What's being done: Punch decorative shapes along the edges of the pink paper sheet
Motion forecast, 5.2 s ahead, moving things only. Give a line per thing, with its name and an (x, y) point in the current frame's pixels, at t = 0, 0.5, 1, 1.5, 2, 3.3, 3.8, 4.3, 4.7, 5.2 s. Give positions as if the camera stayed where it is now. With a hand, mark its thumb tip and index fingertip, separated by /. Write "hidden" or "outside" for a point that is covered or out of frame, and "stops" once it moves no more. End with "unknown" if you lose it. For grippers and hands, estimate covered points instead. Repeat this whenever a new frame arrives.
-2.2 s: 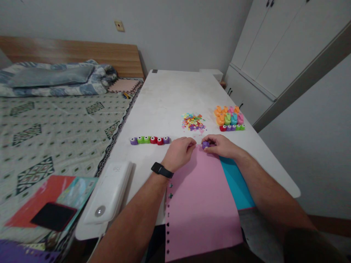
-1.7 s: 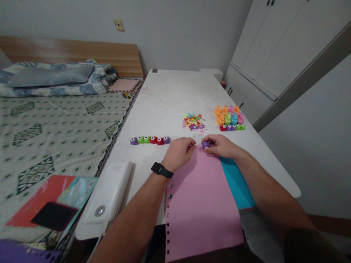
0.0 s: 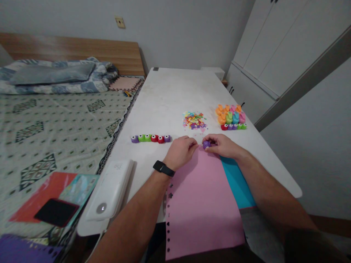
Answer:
small purple craft punch: (206, 144) (206, 144) (206, 145) (206, 144) (208, 136) (211, 130) (218, 126) (258, 121) (250, 126) (249, 126)
right hand: (206, 151)/(203, 145) (206, 151)/(203, 145) (206, 150)/(203, 145) (206, 151)/(202, 145) (207, 141)/(205, 134) (212, 128)/(210, 128) (216, 126)/(219, 123) (259, 120)/(258, 117) (252, 126)/(251, 123) (251, 125)/(250, 123)

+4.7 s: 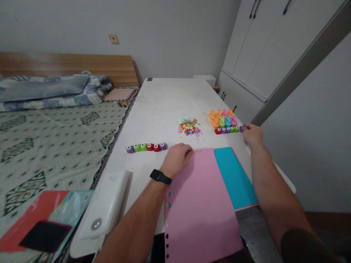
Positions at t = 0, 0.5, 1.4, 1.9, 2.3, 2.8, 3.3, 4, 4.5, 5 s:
left hand: (192, 152)/(192, 154) (192, 152)/(192, 154) (192, 152)/(192, 154) (192, 152)/(192, 154) (192, 153)/(191, 154) (192, 153)/(191, 155) (190, 153)/(191, 155) (190, 152)/(194, 148) (189, 153)/(194, 145) unknown
right hand: (244, 128)/(243, 125) (243, 127)/(243, 126) (249, 126)/(253, 122) (244, 123)/(249, 118) (241, 124)/(246, 119) (229, 124)/(233, 117) (171, 137)/(170, 131) (139, 142)/(141, 137) (131, 143)/(134, 138) (131, 141)/(133, 136)

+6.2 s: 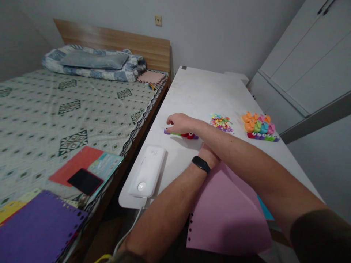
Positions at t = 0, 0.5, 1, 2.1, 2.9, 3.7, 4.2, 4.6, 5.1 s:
small purple craft punch: (167, 131) (166, 130) (176, 111) (241, 142) (238, 143) (238, 144) (237, 146) stops
right hand: (167, 131)/(168, 126) (165, 131)/(167, 128) (176, 111)/(178, 110) (239, 147)/(237, 137) (239, 150)/(234, 139) (239, 150)/(234, 138) (239, 152)/(232, 141) stops

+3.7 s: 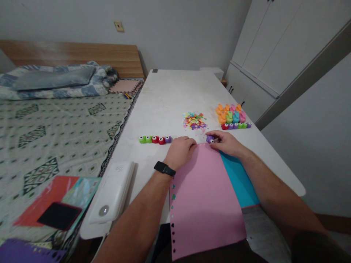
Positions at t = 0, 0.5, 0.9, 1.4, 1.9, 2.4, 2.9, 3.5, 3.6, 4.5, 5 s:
right hand: (212, 146)/(206, 135) (211, 148)/(204, 138) (211, 149)/(204, 139) (210, 149)/(204, 139) (210, 150)/(204, 140) (210, 150)/(204, 140) (210, 150)/(204, 140) (210, 150)/(205, 142) stops

